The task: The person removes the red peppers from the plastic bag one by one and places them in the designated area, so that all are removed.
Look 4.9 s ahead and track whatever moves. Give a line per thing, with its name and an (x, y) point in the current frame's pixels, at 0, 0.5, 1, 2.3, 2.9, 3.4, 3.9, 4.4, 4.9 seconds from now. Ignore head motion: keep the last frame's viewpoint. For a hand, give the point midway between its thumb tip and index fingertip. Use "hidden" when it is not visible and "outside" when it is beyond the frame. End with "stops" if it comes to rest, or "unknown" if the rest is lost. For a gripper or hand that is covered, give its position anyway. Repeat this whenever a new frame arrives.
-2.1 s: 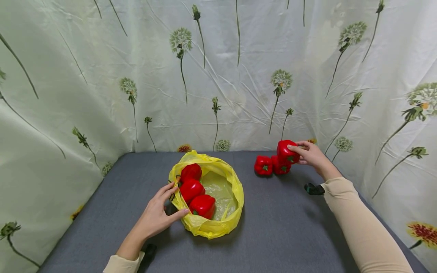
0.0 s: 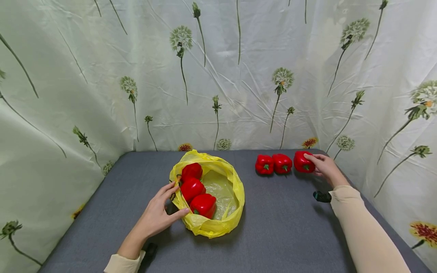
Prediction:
right hand: (309, 156) (306, 157) (306, 159) (308, 155) (291, 144) (269, 145) (243, 154) (219, 169) (204, 187)

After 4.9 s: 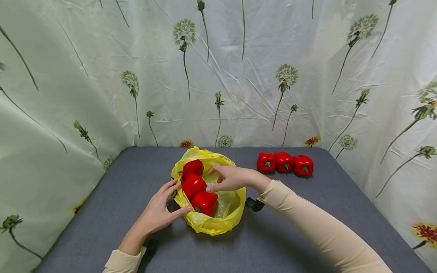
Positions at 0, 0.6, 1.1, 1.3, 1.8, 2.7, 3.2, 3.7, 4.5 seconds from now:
right hand: (206, 184) (200, 200) (203, 201) (203, 200) (207, 196) (212, 192) (211, 197) (208, 196) (206, 194)

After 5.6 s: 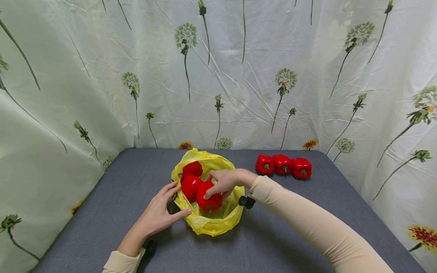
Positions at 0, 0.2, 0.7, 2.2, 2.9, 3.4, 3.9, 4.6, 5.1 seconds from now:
red bell pepper: (209, 196) (210, 194) (221, 183) (262, 177) (267, 182) stops
right hand: (204, 192) (206, 189) (217, 178) (261, 172) (267, 176) (271, 178) (273, 176) (268, 161) (240, 161)

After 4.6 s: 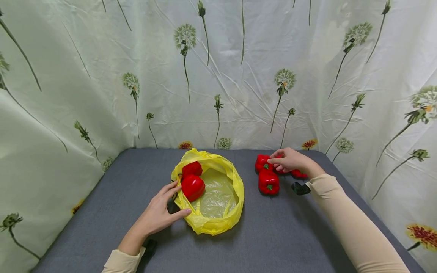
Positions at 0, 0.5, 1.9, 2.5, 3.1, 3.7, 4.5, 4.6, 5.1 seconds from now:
red bell pepper: (193, 187) (193, 187) (192, 187) (192, 188) (195, 191) (196, 192) (196, 193) stops
right hand: (267, 161) (239, 161) (191, 185) (188, 186) (193, 187) (196, 186) (195, 186) (195, 187) (193, 191)

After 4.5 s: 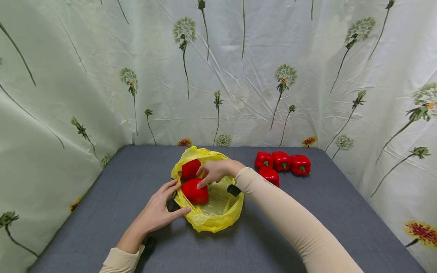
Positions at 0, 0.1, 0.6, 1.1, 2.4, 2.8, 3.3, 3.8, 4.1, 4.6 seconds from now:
red bell pepper: (195, 191) (195, 191) (195, 194) (197, 196) (211, 181) (220, 176) (230, 171) (247, 167) (261, 167) (282, 169)
right hand: (195, 183) (195, 185) (193, 189) (193, 192) (207, 176) (217, 169) (228, 164) (247, 161) (261, 161) (285, 163)

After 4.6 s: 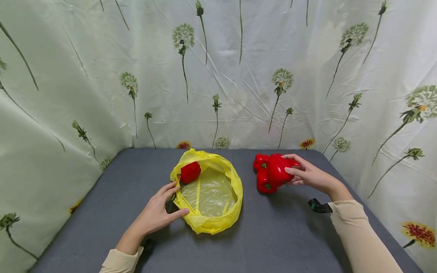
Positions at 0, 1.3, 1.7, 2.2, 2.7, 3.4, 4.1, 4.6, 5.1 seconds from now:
red bell pepper: (280, 171) (289, 181) (289, 184) (288, 186) (288, 186) (283, 187) stops
right hand: (283, 165) (292, 175) (291, 177) (290, 179) (291, 181) (292, 174) (256, 156) (223, 157) (200, 169)

